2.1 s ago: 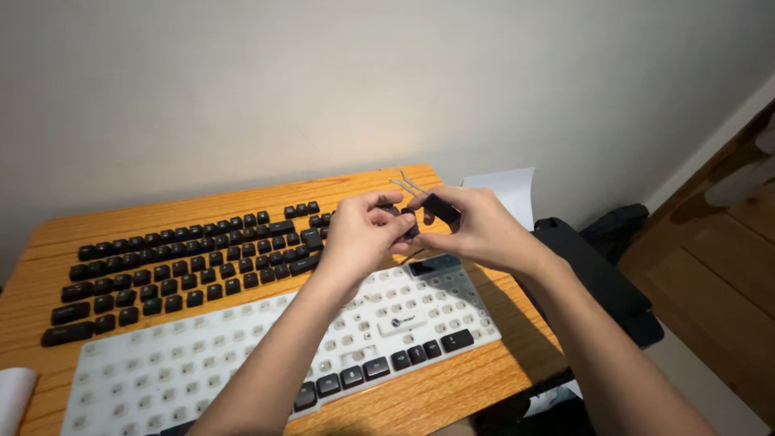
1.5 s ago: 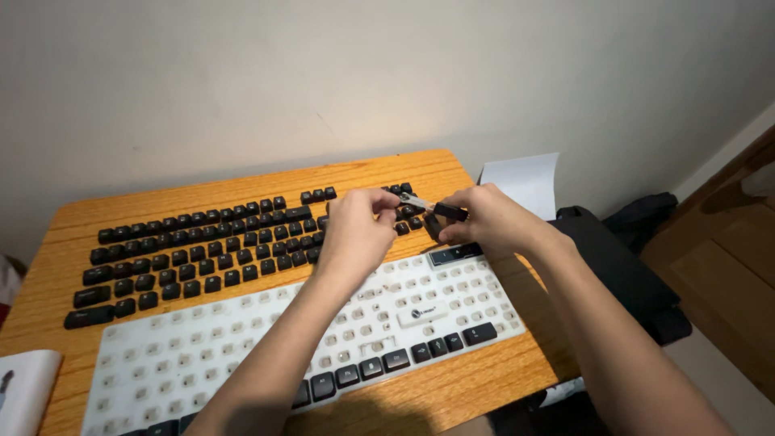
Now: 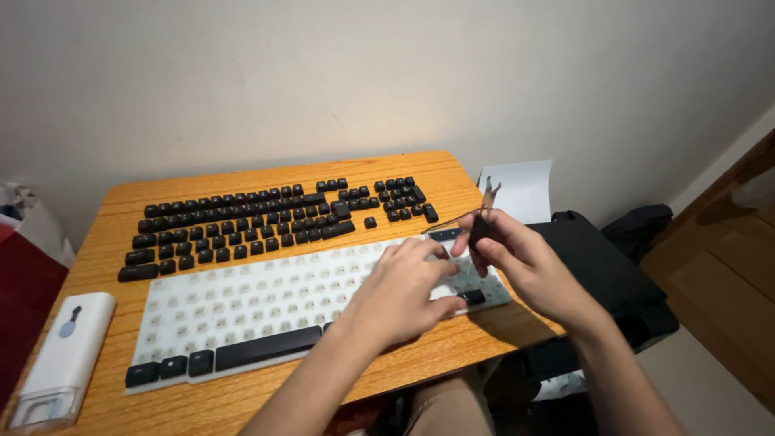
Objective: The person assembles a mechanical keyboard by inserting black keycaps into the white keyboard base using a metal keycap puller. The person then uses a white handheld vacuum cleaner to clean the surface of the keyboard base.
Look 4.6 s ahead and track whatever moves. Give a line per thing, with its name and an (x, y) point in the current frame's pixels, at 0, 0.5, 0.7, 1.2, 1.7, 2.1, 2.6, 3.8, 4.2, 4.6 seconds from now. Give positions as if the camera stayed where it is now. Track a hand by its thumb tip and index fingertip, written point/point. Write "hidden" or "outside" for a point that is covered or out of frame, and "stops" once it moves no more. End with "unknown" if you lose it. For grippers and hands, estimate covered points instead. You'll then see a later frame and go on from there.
black-handled metal keycap puller: (481, 226) (491, 276) (484, 281) (481, 283) (457, 206) (412, 211) (408, 210) (453, 282) (455, 279) (398, 198)
wide black keycap: (472, 297) (475, 299) (476, 299) (478, 301) (429, 226) (402, 227) stops
small black arrow keycap: (449, 306) (449, 306) (449, 306) (449, 306) (449, 306) (449, 306) (449, 306) hidden (448, 300) (391, 216)
left hand: (464, 308)/(456, 274) (450, 307)/(449, 297) (458, 302)/(454, 293) (459, 303)/(450, 298) (395, 245)/(410, 212) (334, 238)/(344, 223) (334, 237)/(348, 226) (425, 313)/(429, 310) (417, 313)/(428, 299) (415, 318)/(421, 308)
right hand: (481, 240)/(460, 228) (478, 320)/(478, 286) (482, 315)/(476, 284) (487, 312)/(481, 287) (439, 235)/(438, 216) (412, 232)/(410, 221) (413, 231)/(413, 220) (449, 326)/(448, 295) (451, 319)/(457, 293) (395, 228)/(389, 210)

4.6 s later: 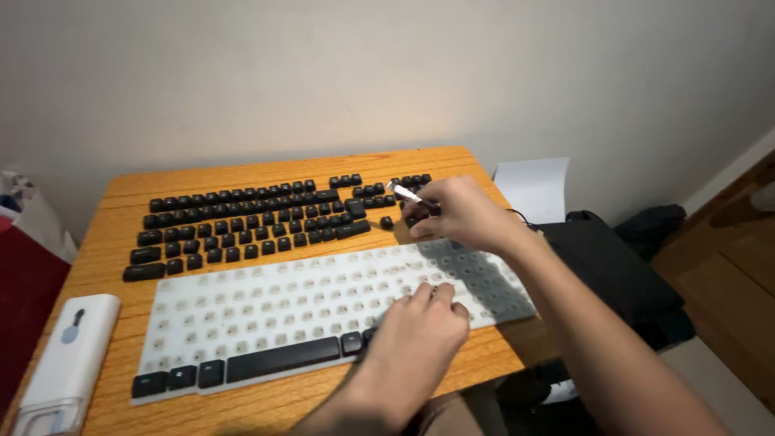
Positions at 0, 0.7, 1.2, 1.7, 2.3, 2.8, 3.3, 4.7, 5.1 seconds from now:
black-handled metal keycap puller: (419, 202) (404, 213) (407, 213) (405, 213) (422, 193) (422, 189) (412, 199) (400, 218) (398, 218)
small black arrow keycap: hidden hidden hidden (453, 297) (384, 230) (392, 234) hidden (391, 238) (391, 239)
left hand: (436, 332)/(443, 322) (440, 338)/(448, 310) (436, 378)/(448, 322) (458, 312)/(458, 295) (389, 242)/(385, 226) (395, 246)/(391, 234) (396, 247)/(397, 229) (375, 253)/(369, 238) (374, 255)/(371, 236)
right hand: (415, 235)/(409, 214) (407, 242)/(404, 220) (407, 244)/(403, 222) (407, 244)/(404, 224) (412, 209)/(409, 204) (409, 200)/(405, 190) (404, 219)/(405, 210) (398, 242)/(396, 232) (399, 247)/(405, 234)

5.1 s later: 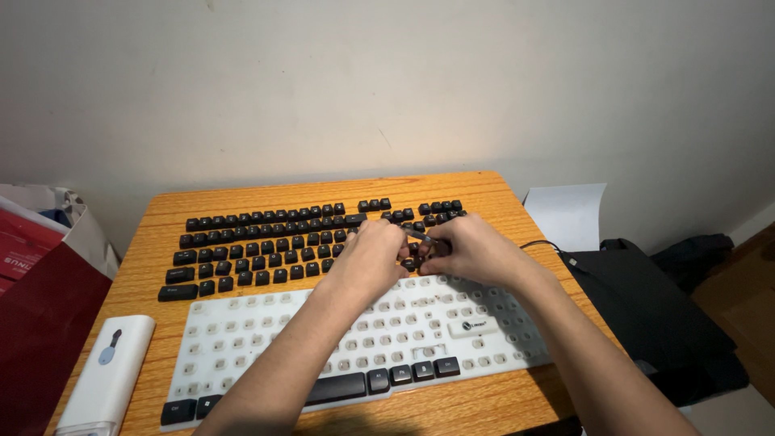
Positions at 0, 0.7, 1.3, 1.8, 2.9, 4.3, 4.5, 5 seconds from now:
black-handled metal keycap puller: (427, 240) (427, 240) (423, 238) (355, 231) (186, 330) (202, 359) (198, 363) (182, 367)
left hand: (403, 276)/(400, 257) (403, 269)/(400, 259) (397, 256)/(397, 259) (318, 271)/(316, 271) (172, 413)/(171, 386) (178, 417)/(187, 395) (189, 423)/(186, 398) (180, 427)/(179, 395)
right hand: (428, 270)/(434, 256) (424, 268)/(427, 256) (425, 274)/(437, 260) (360, 237)/(330, 221) (164, 358)/(165, 330) (181, 393)/(165, 359) (179, 399)/(162, 359) (162, 405)/(135, 357)

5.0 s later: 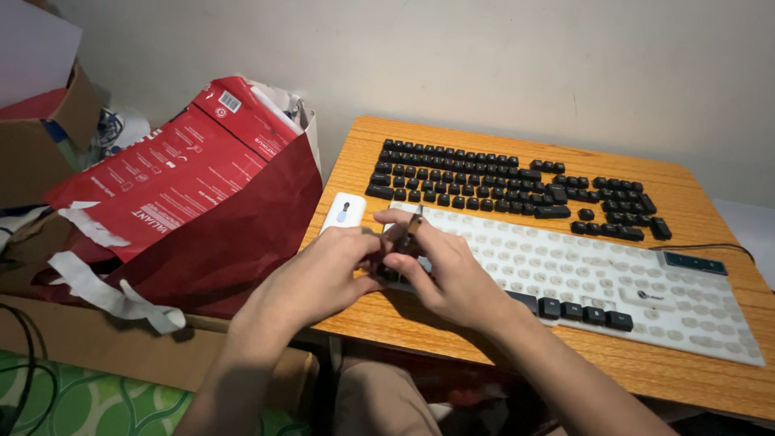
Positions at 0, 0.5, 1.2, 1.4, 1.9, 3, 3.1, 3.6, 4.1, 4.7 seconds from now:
black-handled metal keycap puller: (409, 235) (400, 229) (414, 214) (420, 205) (510, 161) (498, 218) (493, 217) (491, 223) (451, 176) (407, 184)
white keyboard base: (564, 280) (564, 280) (564, 280) (564, 280) (564, 280) (570, 278) (568, 281) (570, 293) (550, 295) (550, 295)
black Ctrl keycap: (387, 272) (387, 272) (416, 235) (425, 224) (447, 195) (442, 193) (439, 198) (443, 217) (412, 182) (390, 198)
left hand: (382, 286)/(383, 263) (385, 284)/(381, 264) (391, 278)/(386, 255) (402, 277)/(399, 250) (452, 201)/(457, 191) (450, 199)/(443, 193) (449, 206)/(444, 203) (452, 220)/(442, 217) (403, 185)/(405, 170) (365, 182)/(362, 160)
right hand: (390, 259)/(380, 217) (386, 252)/(373, 206) (401, 237)/(389, 200) (406, 228)/(397, 195) (514, 153)/(501, 127) (484, 231)/(498, 227) (480, 234)/(489, 228) (483, 238)/(489, 238) (427, 197)/(428, 177) (396, 205)/(409, 198)

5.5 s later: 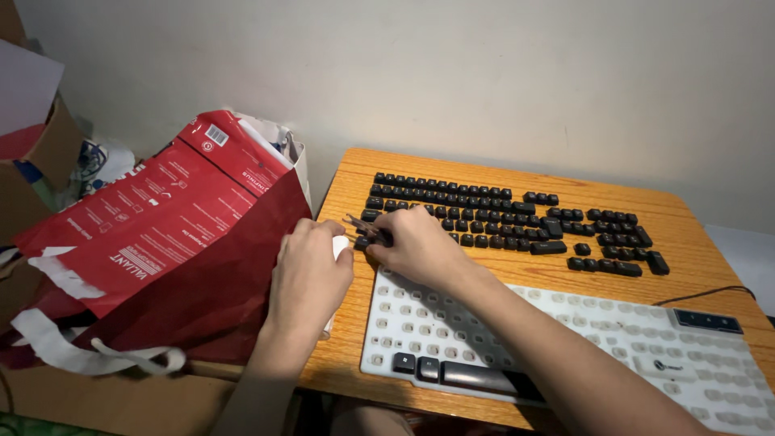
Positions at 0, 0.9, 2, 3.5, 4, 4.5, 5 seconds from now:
black-handled metal keycap puller: (373, 231) (424, 223) (438, 295) (480, 246) (511, 231) (509, 228) (466, 197)
black Windows keycap: (404, 363) (404, 363) (404, 363) (416, 277) (451, 249) (464, 252) (427, 217)
left hand: (346, 251)/(338, 232) (406, 292)/(404, 266) (408, 364)/(408, 331) (413, 292)/(409, 269) (429, 255)/(436, 237) (440, 253)/(452, 242) (408, 219)/(411, 201)
right hand: (375, 249)/(378, 240) (426, 193)/(408, 212) (420, 327)/(412, 313) (480, 247)/(474, 238) (515, 228)/(509, 215) (516, 224)/(505, 217) (442, 219)/(442, 205)

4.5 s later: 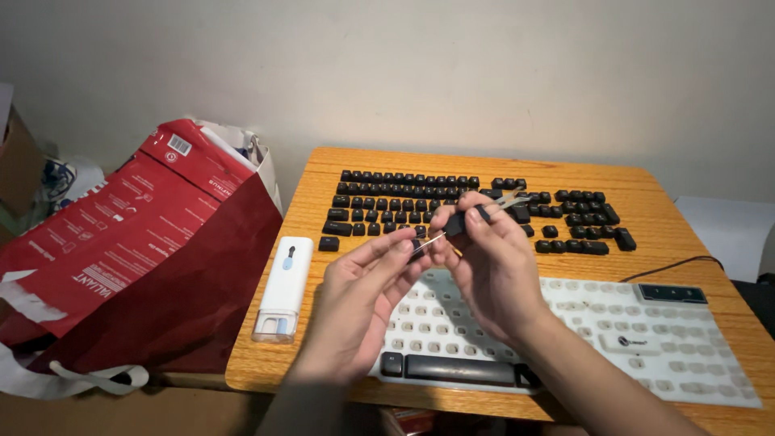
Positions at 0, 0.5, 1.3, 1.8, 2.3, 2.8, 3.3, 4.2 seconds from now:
black-handled metal keycap puller: (466, 219) (422, 190) (369, 225) (359, 233) (356, 235) (358, 234) (371, 210) (440, 331)
black Windows keycap: (414, 248) (379, 215) (353, 242) (347, 247) stops
left hand: (399, 250)/(414, 237) (366, 217)/(371, 199) (319, 223)/(322, 212) (317, 237)/(327, 231) (315, 235)/(327, 228) (317, 236)/(326, 228) (330, 231)/(329, 226) (391, 361)/(387, 350)
right hand: (472, 214)/(462, 208) (399, 215)/(400, 200) (365, 250)/(370, 238) (354, 255)/(360, 239) (353, 255)/(359, 238) (353, 252)/(357, 238) (347, 218)/(353, 218) (434, 380)/(437, 354)

